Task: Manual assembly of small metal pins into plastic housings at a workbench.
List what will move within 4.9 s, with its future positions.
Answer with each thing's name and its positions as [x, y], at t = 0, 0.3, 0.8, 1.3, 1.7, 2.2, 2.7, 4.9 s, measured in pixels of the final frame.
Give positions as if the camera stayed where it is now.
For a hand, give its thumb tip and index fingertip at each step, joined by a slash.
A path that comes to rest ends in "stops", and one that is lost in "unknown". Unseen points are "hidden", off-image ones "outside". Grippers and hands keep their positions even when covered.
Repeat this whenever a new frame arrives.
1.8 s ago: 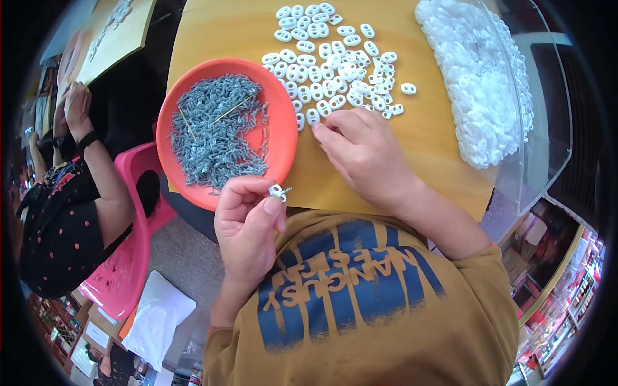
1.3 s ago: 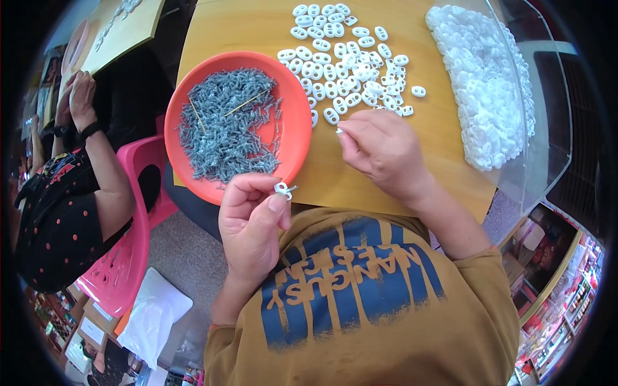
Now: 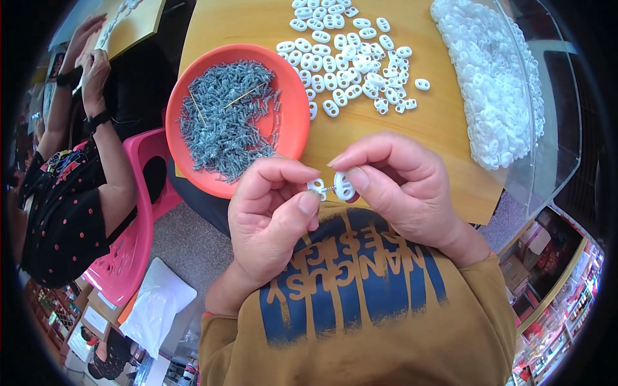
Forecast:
white plastic insert with spring: [317, 188] [321, 189] [322, 185] [322, 182] [323, 189] [324, 191] [320, 187] [332, 207]
white oval two-hole housing: [344, 186] [343, 189] [334, 185] [332, 176] [330, 177] [329, 177] [328, 178] [333, 197]
left hand: [311, 197]/[307, 172] [318, 199]/[312, 175] [317, 196]/[312, 173] [316, 194]/[310, 167] [317, 199]/[312, 161] [308, 196]/[310, 162] [309, 192]/[299, 163] [323, 224]/[317, 190]
right hand: [357, 173]/[340, 166] [354, 179]/[342, 171] [344, 181]/[338, 169] [344, 191]/[331, 164] [347, 189]/[329, 160] [334, 208]/[322, 158] [333, 203]/[322, 158] [343, 231]/[320, 187]

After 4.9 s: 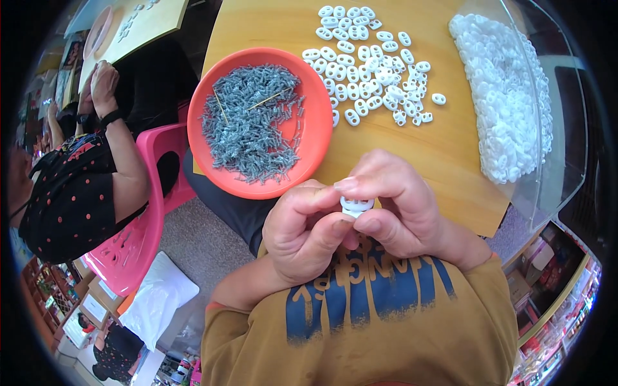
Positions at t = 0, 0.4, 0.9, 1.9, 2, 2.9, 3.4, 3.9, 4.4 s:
white plastic insert with spring: [354, 212] [347, 200] [352, 209] [351, 208] [351, 199] hidden hidden hidden hidden
left hand: [343, 228]/[340, 195] [337, 214]/[332, 186] [349, 225]/[334, 191] [346, 214]/[338, 185] [345, 210]/[337, 180] outside [431, 89]/[437, 83] [419, 79]/[420, 74] [420, 81]/[412, 71]
right hand: [364, 234]/[346, 193] [360, 212]/[342, 183] [371, 220]/[345, 187] [367, 216]/[347, 187] [366, 210]/[348, 182] [333, 200]/[324, 191] [320, 244]/[310, 234] [318, 248]/[312, 236] [321, 240]/[313, 231]

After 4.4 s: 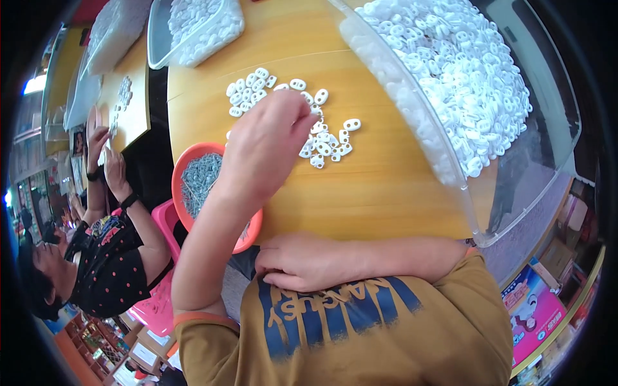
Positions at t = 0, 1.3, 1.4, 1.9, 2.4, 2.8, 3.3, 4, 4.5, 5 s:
small white plastic insert: hidden [236, 252] [235, 253] [234, 255] [236, 255] [227, 253] [216, 249] [213, 247] [213, 251] [216, 255]
small metal spring: hidden hidden hidden hidden hidden [220, 210] [216, 227] [211, 237] [216, 249] [219, 254]
left hand: [311, 125]/[298, 120] [234, 256]/[232, 249] [234, 257]/[232, 249] [232, 258]/[232, 252] [233, 257]/[234, 251] [225, 255]/[225, 249] [213, 252]/[213, 245] [209, 250]/[210, 244] [209, 255]/[209, 247] [213, 257]/[211, 251]
right hand: [271, 279]/[268, 272] [248, 174]/[239, 171] [246, 174]/[239, 171] [249, 176]/[245, 174] [243, 192]/[238, 189] [222, 211]/[222, 206] [218, 225]/[215, 218] [210, 236]/[214, 230] [213, 244]/[219, 242] [219, 252]/[223, 247]

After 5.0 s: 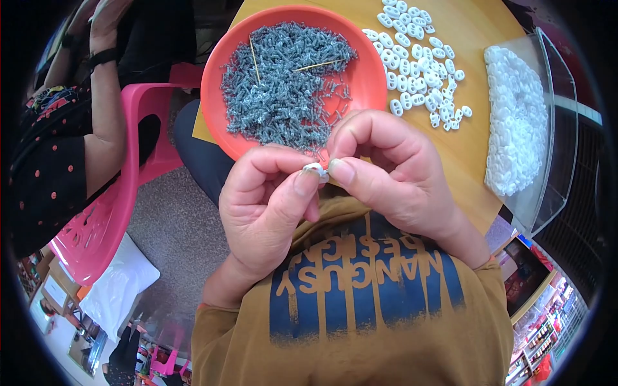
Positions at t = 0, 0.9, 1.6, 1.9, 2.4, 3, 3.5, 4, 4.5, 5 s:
small white plastic insert: [317, 172] [325, 178] [330, 179] [333, 177] [321, 164] [363, 175] [380, 175] [377, 186] [378, 188] [379, 191]
small metal spring: [327, 173] hidden [340, 180] [348, 179] [361, 176] [372, 174] [390, 175] [389, 186] [391, 189] [392, 191]
white oval two-hole housing: [466, 111] [466, 111] [466, 111] [466, 111] [466, 111] [464, 109] [474, 133] [426, 174] [422, 195] [415, 184]
left hand: [306, 175]/[305, 162] [317, 184]/[317, 173] [321, 185]/[321, 173] [325, 183]/[325, 172] [317, 171]/[318, 162] [358, 175]/[354, 169] [372, 171]/[371, 165] [369, 181]/[368, 173] unknown
right hand: [338, 170]/[343, 163] [345, 179]/[345, 172] [353, 187]/[350, 180] [354, 185]/[353, 179] [346, 171]/[345, 169] [468, 118]/[474, 105] [478, 137]/[474, 130] [438, 176]/[424, 153] [436, 196]/[422, 177] [434, 182]/[409, 169]

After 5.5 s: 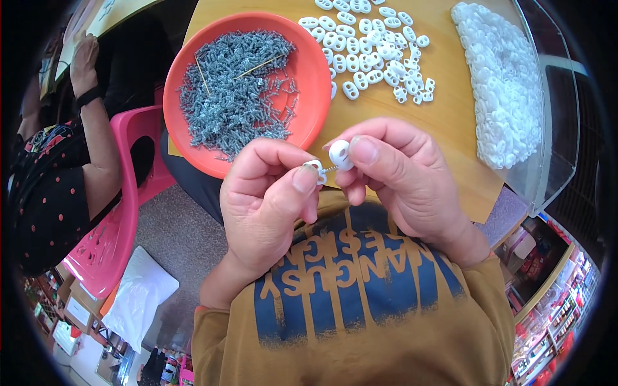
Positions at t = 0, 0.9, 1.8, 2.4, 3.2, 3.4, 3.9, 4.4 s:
small white plastic insert: [316, 172] [312, 174] [331, 168] [334, 166] [345, 181] [344, 186] [347, 186] [349, 181]
white oval two-hole housing: [341, 154] [335, 163] [341, 157] [348, 155] [352, 166] [350, 171] [350, 172] [352, 167]
left hand: [305, 169]/[304, 160] [307, 174]/[302, 165] [318, 175]/[322, 160] [322, 174]/[321, 152] [326, 189]/[317, 171] [329, 194]/[319, 173] [330, 194]/[317, 180] [331, 190]/[326, 149]
right hand: [365, 141]/[338, 145] [355, 164]/[335, 155] [360, 162]/[347, 140] [352, 175]/[345, 134] [351, 205]/[346, 145] [352, 209]/[345, 151] [354, 211]/[342, 147] [356, 197]/[345, 145]

